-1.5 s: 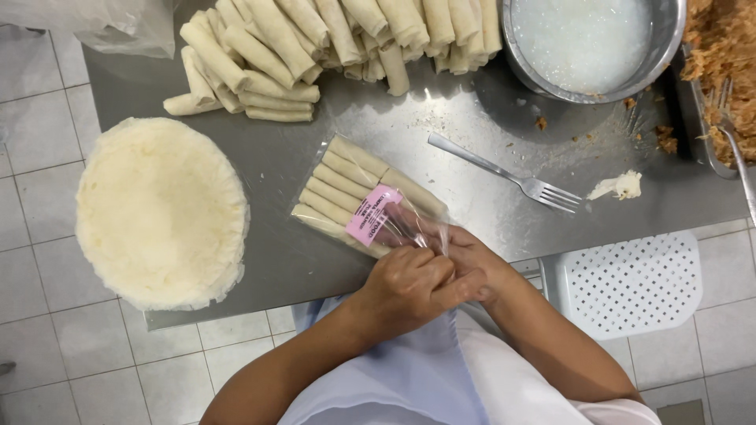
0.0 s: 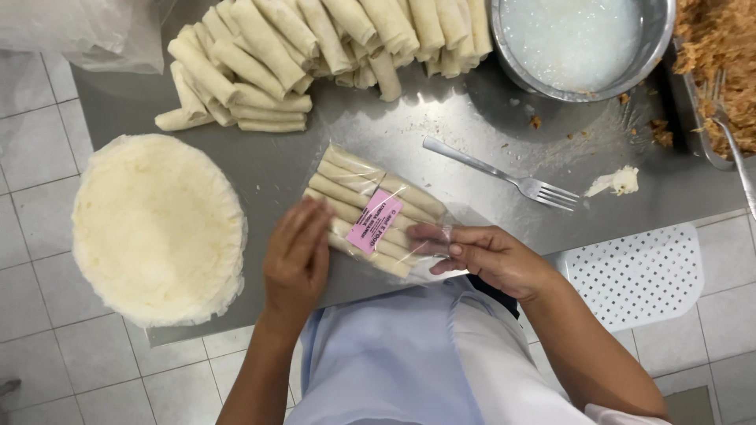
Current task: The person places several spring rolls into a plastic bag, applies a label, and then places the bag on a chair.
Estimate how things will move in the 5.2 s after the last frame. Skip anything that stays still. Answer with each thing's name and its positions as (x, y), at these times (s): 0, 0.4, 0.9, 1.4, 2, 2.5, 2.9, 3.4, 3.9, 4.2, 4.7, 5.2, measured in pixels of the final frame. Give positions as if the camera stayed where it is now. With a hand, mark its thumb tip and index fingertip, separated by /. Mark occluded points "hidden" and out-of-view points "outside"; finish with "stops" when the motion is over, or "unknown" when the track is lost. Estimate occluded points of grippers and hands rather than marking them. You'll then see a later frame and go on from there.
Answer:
clear bag of spring rolls with pink label: (376, 215) (375, 215) (371, 212) (370, 212) (387, 211) (420, 280) outside (713, 257) (631, 275) (631, 275) (629, 271) (639, 273)
left hand: (320, 237)/(332, 216) (345, 238)/(343, 199) (406, 282)/(393, 201) (449, 296)/(452, 305) (341, 259)/(314, 250) (367, 327)/(415, 311) (219, 238)/(243, 221) (271, 287)/(307, 248) (251, 262)/(267, 228) (241, 202)/(224, 210) (224, 207)/(240, 184) (389, 265)/(415, 237)
right hand: (450, 254)/(422, 232) (431, 259)/(406, 225) (463, 254)/(439, 237) (464, 270)/(437, 240) (469, 229)/(494, 225) (524, 313)/(487, 289) outside (728, 298)/(722, 290) (663, 324)/(660, 303) (632, 293)/(671, 292) (619, 278)/(654, 274) (573, 240)/(586, 215)

